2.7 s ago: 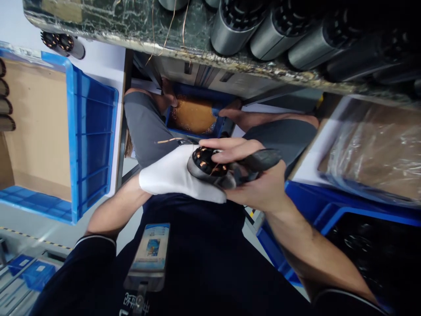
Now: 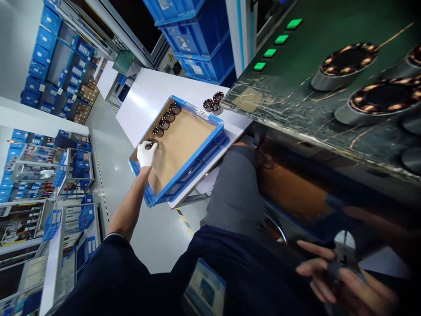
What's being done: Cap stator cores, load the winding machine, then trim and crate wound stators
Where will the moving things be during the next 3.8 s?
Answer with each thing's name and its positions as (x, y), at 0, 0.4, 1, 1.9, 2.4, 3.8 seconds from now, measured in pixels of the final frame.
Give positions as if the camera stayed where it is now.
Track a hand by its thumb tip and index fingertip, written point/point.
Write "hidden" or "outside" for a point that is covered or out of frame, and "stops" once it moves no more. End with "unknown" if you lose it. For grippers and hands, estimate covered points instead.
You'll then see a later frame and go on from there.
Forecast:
blue-handled wire cutters: hidden (301, 251) (299, 269) (372, 312) (349, 248) outside
copper-wound stator: (378, 104) (378, 104) (371, 103) (292, 246) (289, 219) (324, 262)
left hand: (157, 143)/(154, 144) (157, 138)/(150, 135) (387, 124)/(358, 109) (334, 284)/(357, 250) (318, 246)/(325, 216) outside/(340, 273)

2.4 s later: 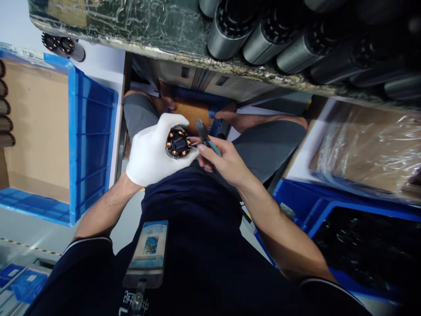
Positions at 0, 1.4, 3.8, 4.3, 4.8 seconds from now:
blue-handled wire cutters: (207, 140) (237, 172) hidden (200, 163) (213, 172)
copper-wound stator: (178, 143) (200, 159) outside (6, 155) (6, 155)
left hand: (195, 151)/(188, 126) (222, 175)/(207, 159) (3, 151)/outside outside (143, 3)/outside
right hand: (195, 148)/(187, 146) (240, 178)/(214, 153) unknown

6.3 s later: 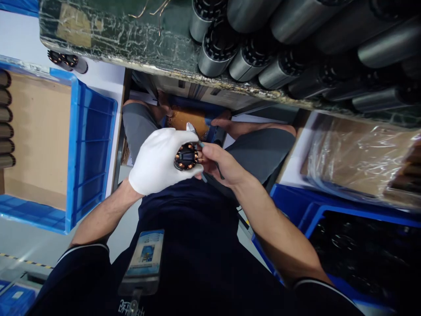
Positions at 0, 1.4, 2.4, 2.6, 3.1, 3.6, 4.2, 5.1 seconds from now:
blue-handled wire cutters: hidden (227, 178) (237, 151) (227, 166) (229, 162) (225, 167) (224, 163) (187, 156)
copper-wound stator: (188, 157) (195, 165) (205, 160) (207, 159) (207, 161) (207, 166) (209, 176) outside
left hand: (199, 164)/(196, 139) (207, 181)/(200, 165) (217, 175)/(209, 165) (217, 175)/(207, 162) (215, 174)/(207, 162) (212, 175)/(207, 169) (212, 193)/(212, 168) (4, 171)/outside
right hand: (194, 147)/(183, 156) (230, 181)/(206, 157) (237, 159)/(217, 135) (235, 172)/(206, 149) (230, 169)/(207, 146) (227, 170)/(203, 147) (210, 182)/(210, 175) (182, 162)/(178, 162)

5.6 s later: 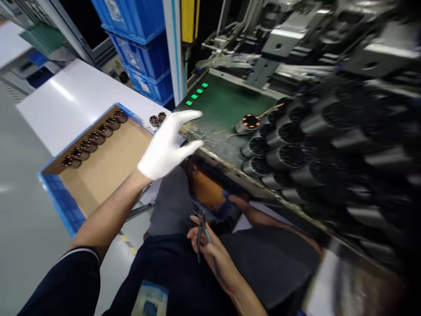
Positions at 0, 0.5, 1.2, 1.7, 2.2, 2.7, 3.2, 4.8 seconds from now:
blue-handled wire cutters: (201, 232) (210, 252) (239, 245) (230, 231) (242, 218) (250, 255) (262, 265) (222, 232)
copper-wound stator: (248, 125) (230, 121) (214, 220) (209, 211) (224, 226) (229, 230) (228, 231) (213, 251)
left hand: (198, 143)/(198, 116) (240, 117)/(231, 121) (227, 235)/(231, 214) (219, 214)/(218, 200) (223, 243)/(228, 215) (241, 266)/(244, 241) (243, 259)/(237, 237) (207, 263)/(212, 259)
right hand: (201, 247)/(191, 217) (209, 270)/(200, 230) (227, 252)/(227, 218) (219, 226)/(215, 212) (223, 234)/(226, 217) (245, 260)/(238, 229) (264, 269)/(243, 234) (221, 256)/(219, 255)

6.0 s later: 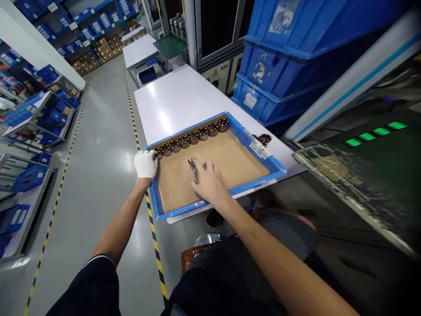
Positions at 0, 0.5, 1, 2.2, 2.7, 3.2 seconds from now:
blue-handled wire cutters: (195, 170) (205, 168) stops
left hand: (154, 158)/(155, 155) (165, 162)/(161, 151) unknown
right hand: (195, 183)/(193, 162) outside unknown

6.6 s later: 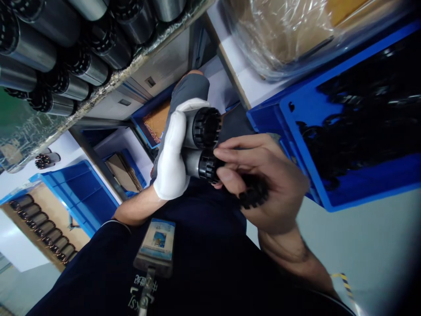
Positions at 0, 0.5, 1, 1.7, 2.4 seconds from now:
pair of steel stator cores: hidden hidden (199, 139) (218, 168) (205, 191)
black plastic end cap: (210, 166) (207, 161) (218, 143) hidden hidden
handful of black plastic end caps: (253, 193) (235, 189) (215, 181) (355, 137) (356, 168)
right hand: (213, 170)/(214, 155) (199, 172)/(208, 147) (194, 173)/(229, 137) (323, 118)/(306, 112) (332, 148)/(351, 141)

